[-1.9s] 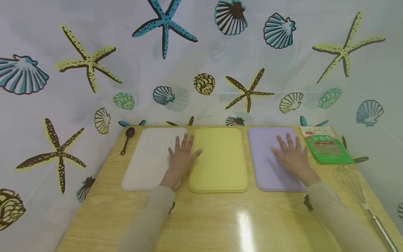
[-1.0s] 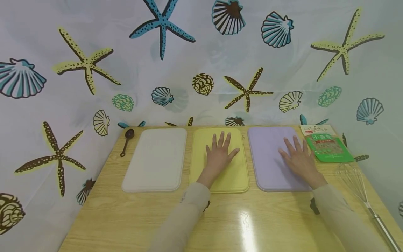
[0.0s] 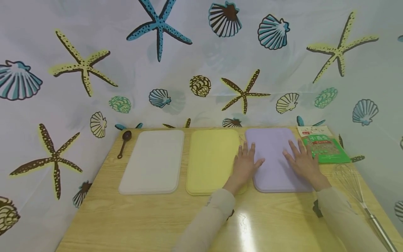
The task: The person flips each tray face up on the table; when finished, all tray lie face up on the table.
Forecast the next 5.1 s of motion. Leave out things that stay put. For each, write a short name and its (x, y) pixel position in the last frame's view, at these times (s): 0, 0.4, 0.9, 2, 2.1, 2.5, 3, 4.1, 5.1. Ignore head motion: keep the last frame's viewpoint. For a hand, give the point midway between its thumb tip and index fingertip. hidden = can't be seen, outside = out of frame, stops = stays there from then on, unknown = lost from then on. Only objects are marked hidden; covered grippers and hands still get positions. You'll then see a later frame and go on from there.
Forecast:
purple plastic tray: (275, 159) (275, 159) (275, 159) (275, 159) (275, 159) (278, 159) (279, 157) (280, 153) (279, 150)
left hand: (243, 148) (249, 152) (248, 156) (244, 158) (244, 157) (244, 156) (244, 156) (244, 155) (249, 172)
right hand: (268, 144) (270, 145) (271, 146) (277, 144) (278, 143) (282, 142) (285, 139) (283, 136) (280, 130)

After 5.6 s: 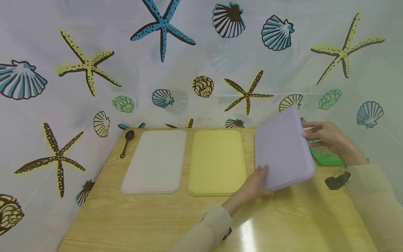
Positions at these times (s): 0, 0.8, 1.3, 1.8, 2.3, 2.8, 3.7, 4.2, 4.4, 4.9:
purple plastic tray: (283, 150) (282, 150) (281, 148) (277, 145) (274, 145) (271, 146) (270, 151) stops
left hand: (253, 174) (256, 175) (259, 173) (261, 165) (263, 152) (261, 150) (256, 158) (257, 157) (256, 157) (253, 158)
right hand: (280, 128) (274, 124) (270, 121) (262, 121) (257, 123) (252, 123) (245, 128) stops

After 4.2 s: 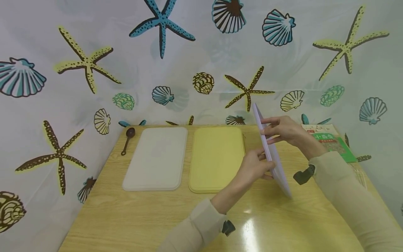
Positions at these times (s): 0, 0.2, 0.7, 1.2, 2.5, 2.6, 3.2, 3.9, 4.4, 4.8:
purple plastic tray: (271, 149) (271, 150) (271, 151) (270, 153) (273, 157) (273, 158) (278, 162) (280, 162) (283, 162) (284, 162)
left hand: (257, 154) (256, 154) (253, 155) (249, 154) (241, 151) (240, 150) (236, 151) (235, 158) (237, 159) (239, 161)
right hand: (244, 127) (244, 127) (243, 127) (266, 144) (269, 161) (270, 161) (279, 160) (285, 157) (288, 155) (290, 153)

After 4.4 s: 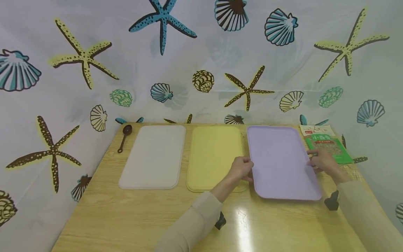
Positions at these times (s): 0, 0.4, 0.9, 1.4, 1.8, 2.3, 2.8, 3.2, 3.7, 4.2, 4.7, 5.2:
left hand: (236, 159) (238, 160) (240, 160) (237, 157) (232, 156) (218, 152) (189, 151) (184, 150) (188, 152) (189, 155) stops
right hand: (286, 155) (288, 153) (290, 153) (290, 154) (291, 155) (282, 147) (260, 141) (240, 141) (226, 145) (221, 149) (220, 150) (228, 147)

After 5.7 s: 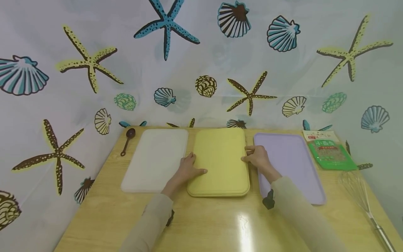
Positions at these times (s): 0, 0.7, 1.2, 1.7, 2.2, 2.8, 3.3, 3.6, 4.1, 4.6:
yellow plastic tray: (219, 162) (219, 161) (219, 159) (220, 159) (221, 158) (224, 156) (225, 154) (225, 153) (226, 151) (226, 148)
left hand: (191, 159) (190, 158) (190, 159) (190, 168) (193, 176) (196, 178) (199, 180) (201, 181) (204, 180) (207, 173)
right hand: (229, 150) (229, 146) (228, 143) (227, 141) (228, 140) (228, 135) (226, 130) (225, 127) (221, 123) (217, 120)

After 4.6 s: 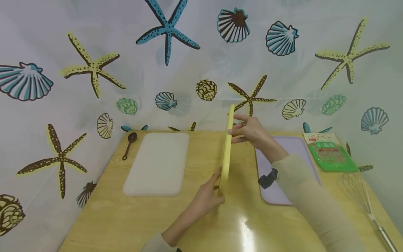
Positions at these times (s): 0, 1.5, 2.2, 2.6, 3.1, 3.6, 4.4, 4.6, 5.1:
yellow plastic tray: (227, 150) (217, 153) (214, 156) (214, 157) (215, 160) (216, 164) (218, 168) (219, 168) (224, 168)
left hand: (208, 176) (202, 159) (190, 158) (186, 158) (182, 158) (180, 155) (181, 155) (181, 157) (186, 159)
right hand: (217, 123) (206, 122) (226, 147) (224, 155) (223, 163) (225, 164) (233, 162) (233, 161) (237, 159)

